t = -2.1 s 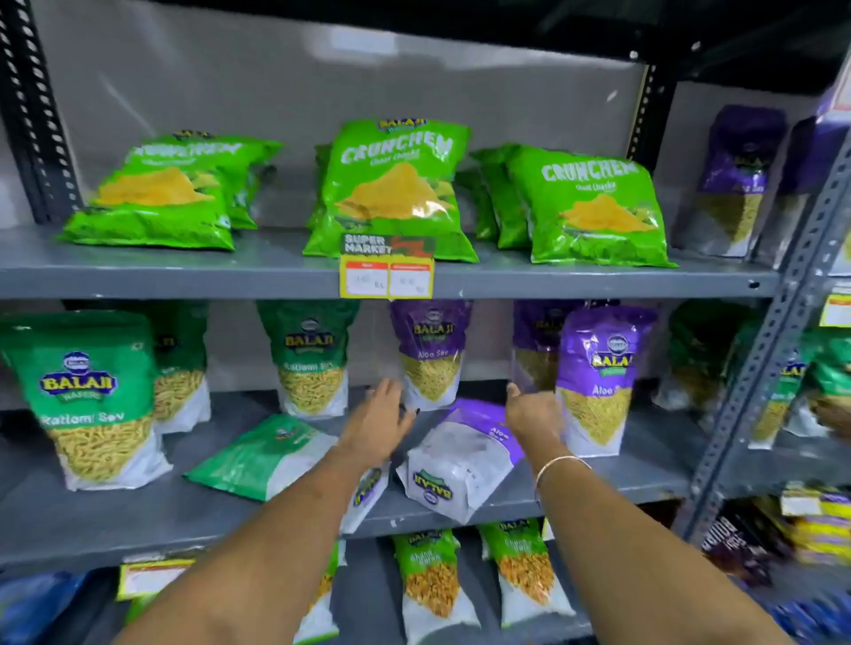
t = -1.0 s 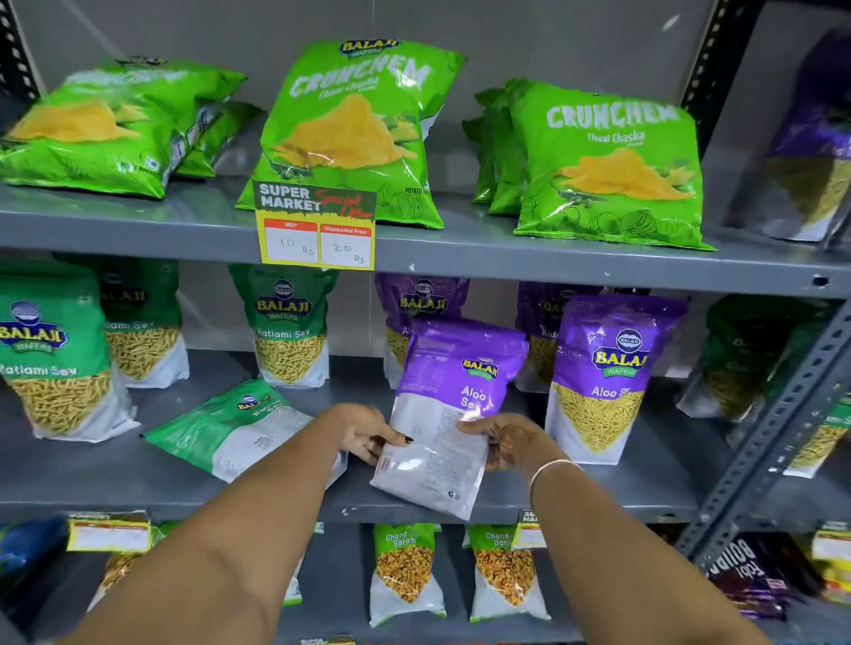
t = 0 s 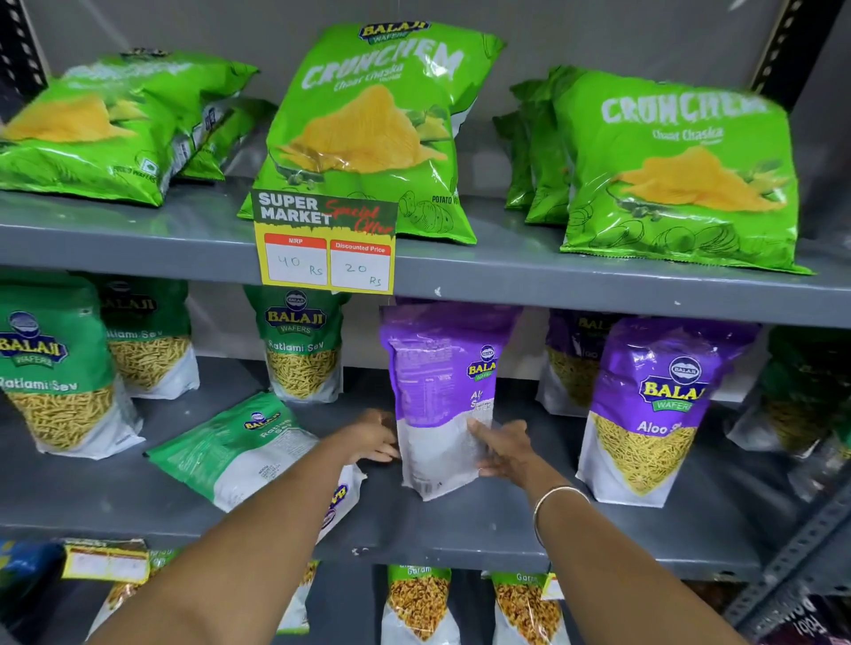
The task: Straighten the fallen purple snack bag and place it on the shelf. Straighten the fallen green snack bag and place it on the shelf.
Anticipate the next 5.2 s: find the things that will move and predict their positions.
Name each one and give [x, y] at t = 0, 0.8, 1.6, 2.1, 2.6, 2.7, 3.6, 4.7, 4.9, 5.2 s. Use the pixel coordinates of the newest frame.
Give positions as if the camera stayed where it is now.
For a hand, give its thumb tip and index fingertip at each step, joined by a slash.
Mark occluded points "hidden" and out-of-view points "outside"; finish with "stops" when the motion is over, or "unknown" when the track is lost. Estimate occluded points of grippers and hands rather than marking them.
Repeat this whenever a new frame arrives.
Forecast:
purple Aloo Sev snack bag: [445, 396] [447, 398] [451, 393] [463, 391] stops
green Ratlami Sev snack bag: [253, 459] [253, 459] [253, 459] [274, 471] [265, 472] [262, 473] [276, 384] [267, 394] [274, 390] [269, 381]
left hand: [395, 446]/[407, 430] [408, 448]/[400, 412] [430, 454]/[404, 423] [243, 435]/[226, 429] [231, 463]/[227, 480] [229, 466]/[223, 478] [233, 402]/[234, 378] [227, 427]/[231, 376] [226, 421]/[225, 378] [232, 427]/[234, 394]
right hand: [466, 422]/[493, 428] [471, 457]/[472, 428] [465, 463]/[466, 454] [352, 432]/[377, 448] [281, 458]/[315, 457] [281, 465]/[307, 467] [268, 447]/[312, 420] [252, 466]/[299, 427] [276, 464]/[309, 425] [296, 440]/[314, 409]

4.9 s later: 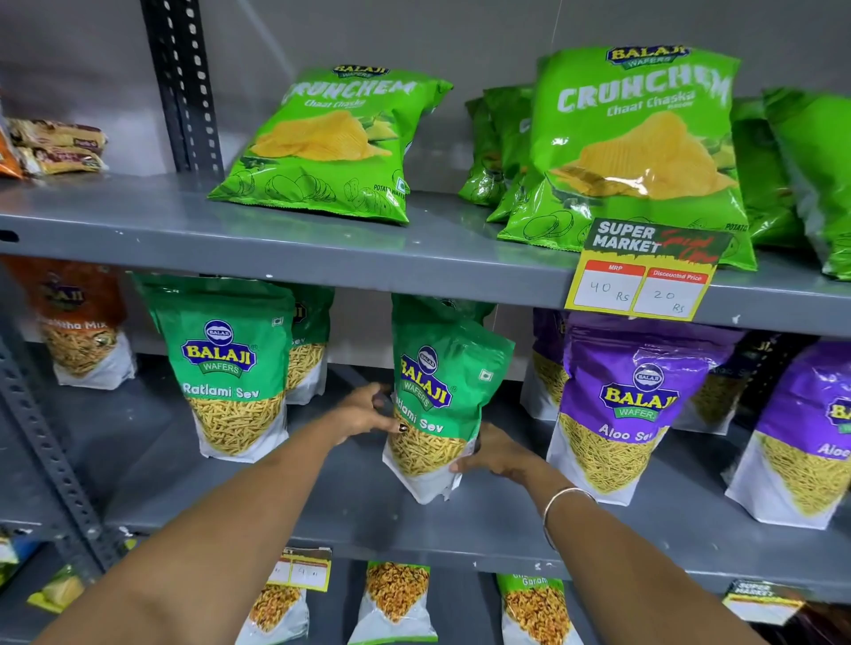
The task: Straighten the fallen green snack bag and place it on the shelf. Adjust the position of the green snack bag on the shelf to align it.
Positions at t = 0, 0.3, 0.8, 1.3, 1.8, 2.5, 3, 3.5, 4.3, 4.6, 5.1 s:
green Ratlami Sev snack bag: [227, 367] [227, 367] [227, 367] [227, 367] [232, 366] [211, 404] [206, 412] [212, 412] [195, 413] stops
left hand: [396, 432]/[377, 387] [401, 438]/[388, 404] [411, 436]/[388, 410] [237, 461]/[215, 475] [211, 440]/[206, 411] [187, 482]/[185, 448] [177, 498]/[177, 455] [181, 494]/[183, 455] [284, 533]/[270, 552] [390, 464]/[353, 424] [395, 466]/[381, 440]
right hand: [445, 476]/[453, 436] [461, 452]/[466, 421] [442, 452]/[458, 419] [357, 475]/[383, 479] [240, 430]/[277, 406] [220, 469]/[262, 440] [214, 478]/[258, 448] [213, 483]/[256, 449] [360, 484]/[398, 480] [460, 470]/[498, 447] [442, 466]/[460, 439]

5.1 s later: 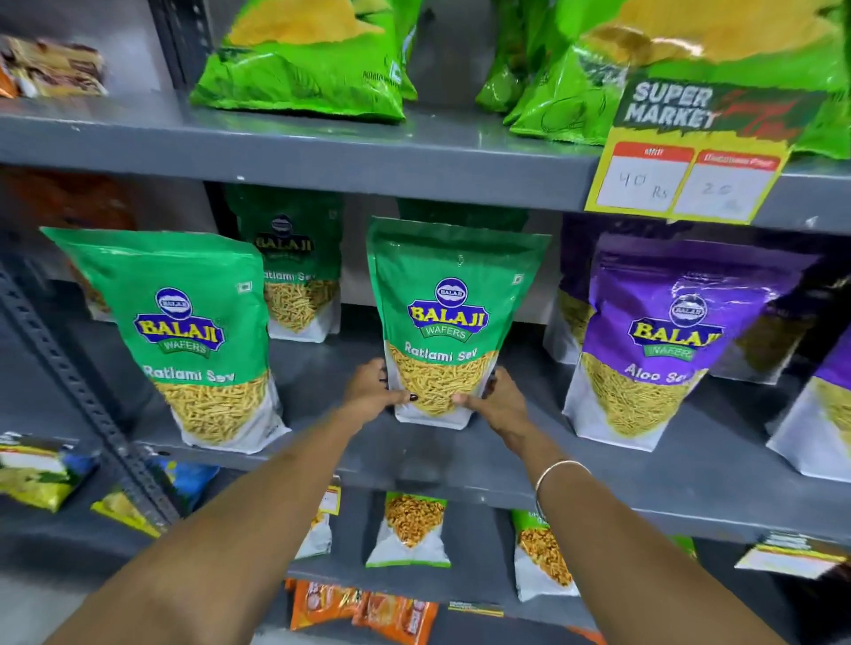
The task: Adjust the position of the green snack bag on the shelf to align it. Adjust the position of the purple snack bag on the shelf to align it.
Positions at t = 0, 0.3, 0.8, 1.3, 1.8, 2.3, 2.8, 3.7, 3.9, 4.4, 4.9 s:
purple Aloo Sev snack bag: [658, 346] [658, 346] [658, 346] [658, 346] [658, 346] [658, 346] [643, 348] [680, 392] [683, 395] [686, 394] [679, 395]
green Ratlami Sev snack bag: [447, 323] [453, 345] [450, 363] [450, 365] stops
left hand: [405, 401]/[393, 377] [412, 424]/[397, 401] [407, 445]/[391, 422] [408, 444]/[390, 421] [406, 436]/[368, 389] [592, 422]/[552, 384] [620, 420]/[583, 390] [651, 460]/[597, 433] [651, 460]/[597, 435] [656, 462]/[580, 417] outside/[811, 437]
right hand: [453, 403]/[473, 378] [457, 428]/[481, 395] [457, 449]/[481, 411] [458, 450]/[482, 414] [493, 455]/[533, 420] [667, 450]/[702, 431] [655, 423]/[662, 392] [697, 476]/[692, 435] [699, 478]/[695, 436] [712, 475]/[726, 425] outside

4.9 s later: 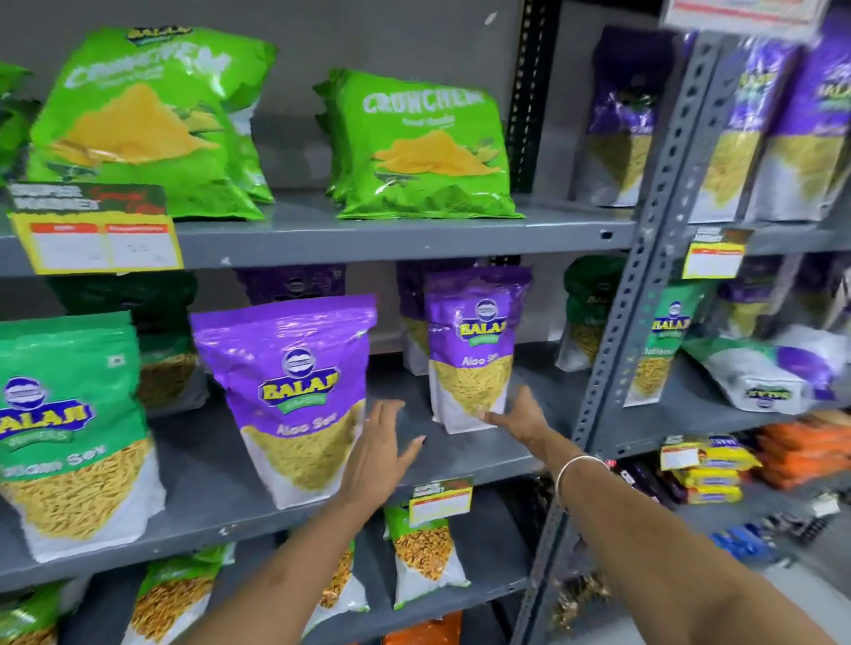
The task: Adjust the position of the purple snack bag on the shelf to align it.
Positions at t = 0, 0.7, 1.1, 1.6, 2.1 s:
purple Aloo Sev snack bag: [475, 348] [473, 348] [486, 364] [492, 370] [492, 370]
left hand: [422, 435]/[402, 404] [465, 415]/[445, 395] [475, 432]/[455, 416] [484, 438]/[456, 423] [484, 436]/[451, 423]
right hand: [472, 418]/[512, 393] [489, 407]/[485, 382] [507, 424]/[500, 398] [512, 430]/[507, 405] [513, 430]/[510, 404]

